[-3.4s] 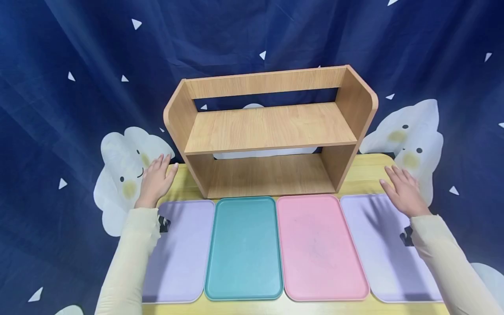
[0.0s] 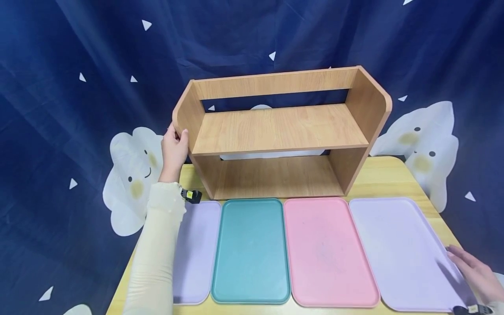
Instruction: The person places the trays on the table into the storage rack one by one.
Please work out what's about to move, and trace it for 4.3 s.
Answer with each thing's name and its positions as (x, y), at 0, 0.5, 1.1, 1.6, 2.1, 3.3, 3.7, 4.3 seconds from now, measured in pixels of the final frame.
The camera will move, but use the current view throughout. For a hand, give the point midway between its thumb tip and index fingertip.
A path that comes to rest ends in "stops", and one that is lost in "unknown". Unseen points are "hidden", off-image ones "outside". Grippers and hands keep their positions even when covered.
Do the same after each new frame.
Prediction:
lavender plastic tray: (405, 252) (405, 252) (405, 252) (407, 252) (413, 247) hidden (370, 233) (342, 225)

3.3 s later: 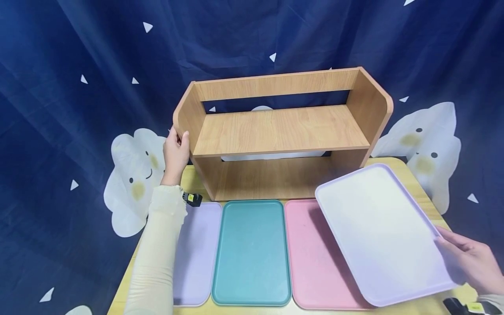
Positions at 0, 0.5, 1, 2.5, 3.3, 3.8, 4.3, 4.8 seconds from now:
lavender plastic tray: hidden (371, 235) (342, 227) (282, 170) (252, 152) (242, 147) (237, 145) (233, 140)

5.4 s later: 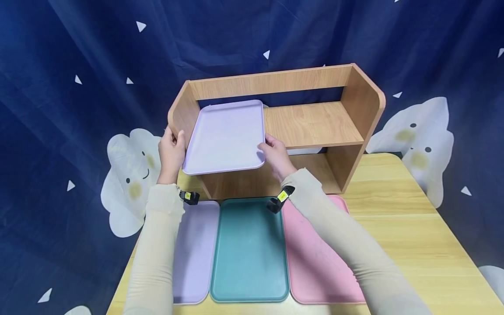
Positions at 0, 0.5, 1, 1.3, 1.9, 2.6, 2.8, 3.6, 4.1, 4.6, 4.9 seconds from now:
right hand: (259, 138) (269, 133) (289, 154) (306, 177) (323, 208) (355, 227) (358, 231) (358, 237) (356, 240) (358, 238) (360, 235)

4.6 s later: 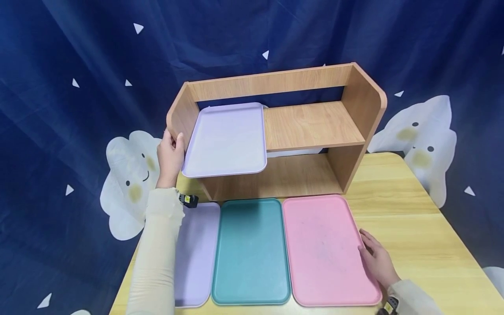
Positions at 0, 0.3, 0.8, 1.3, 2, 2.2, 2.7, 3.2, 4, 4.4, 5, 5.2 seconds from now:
pink plastic tray: (328, 249) (330, 248) (332, 250) (337, 240) (337, 213) (338, 206) (336, 181) (326, 162) (313, 145) (314, 138) (311, 135) (310, 134)
right hand: (360, 239) (362, 236) (364, 236) (377, 231) (386, 207) (387, 198) (382, 171) (367, 150) (350, 130) (350, 125) (349, 119) (345, 117)

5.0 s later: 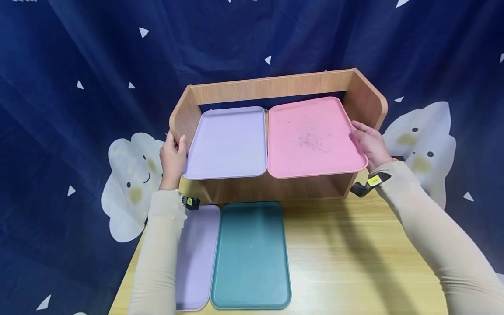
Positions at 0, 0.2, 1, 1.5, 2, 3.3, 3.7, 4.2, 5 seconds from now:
teal plastic tray: (251, 254) (251, 254) (251, 254) (251, 254) (251, 254) (251, 254) (251, 254) (251, 254) (262, 255)
right hand: (350, 123) (346, 121) (346, 118) (352, 133) (373, 171) (294, 239) (288, 243) (283, 256) (293, 247)

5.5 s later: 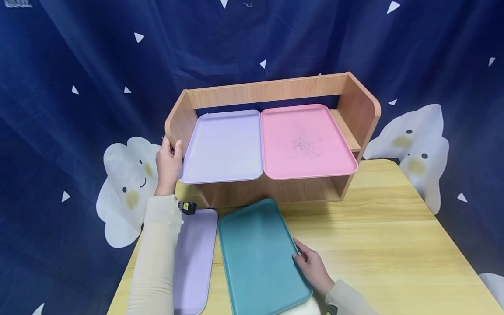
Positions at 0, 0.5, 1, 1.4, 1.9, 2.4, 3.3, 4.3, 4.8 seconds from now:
teal plastic tray: (261, 256) (265, 253) (275, 248) (284, 244) (297, 233) (307, 210) (305, 197) stops
right hand: (292, 248) (297, 241) (308, 236) (316, 232) (330, 225) (340, 211) (337, 197) (338, 196) (322, 204)

